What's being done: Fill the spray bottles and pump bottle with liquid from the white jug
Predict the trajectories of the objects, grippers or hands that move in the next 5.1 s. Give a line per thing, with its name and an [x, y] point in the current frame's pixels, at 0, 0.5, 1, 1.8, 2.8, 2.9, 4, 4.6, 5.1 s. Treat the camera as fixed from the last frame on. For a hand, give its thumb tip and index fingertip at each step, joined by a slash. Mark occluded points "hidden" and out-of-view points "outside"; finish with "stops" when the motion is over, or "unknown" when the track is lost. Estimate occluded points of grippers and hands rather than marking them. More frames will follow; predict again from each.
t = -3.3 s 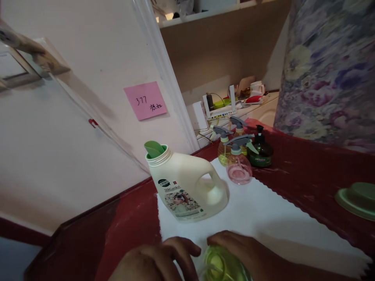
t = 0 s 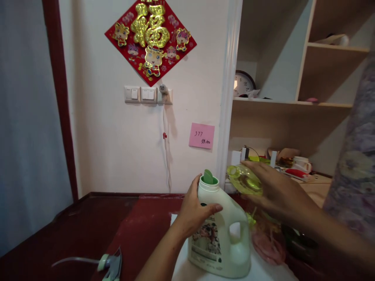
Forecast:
yellow-green translucent spray bottle: [247, 181] [230, 168] [228, 165] [229, 160] [227, 159] [227, 158] [223, 155] [247, 170] outside
right hand: [246, 186]/[242, 164] [237, 173]/[226, 155] [238, 169]/[224, 152] [240, 166]/[224, 150] [236, 160]/[221, 151] [234, 159]/[220, 151] [229, 159]/[212, 153] [238, 183]/[242, 156] outside/[226, 256]

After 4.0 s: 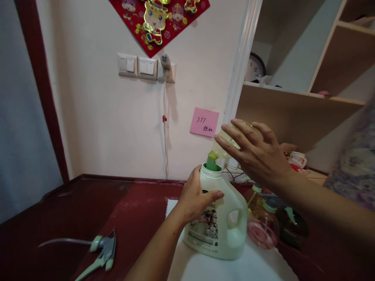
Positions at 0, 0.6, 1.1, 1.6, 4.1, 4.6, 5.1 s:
yellow-green translucent spray bottle: [231, 140] [257, 158] outside outside outside outside outside
grey trigger spray head with tube: [105, 250] [105, 250] [105, 250] [105, 250] hidden hidden outside
left hand: [223, 192]/[209, 165] [225, 191]/[209, 166] [225, 190]/[209, 168] [186, 190]/[179, 171] unknown
right hand: [237, 146]/[219, 138] [246, 172]/[252, 143] outside/[223, 242] outside/[217, 258] outside/[209, 266] outside/[212, 275] outside/[215, 261]

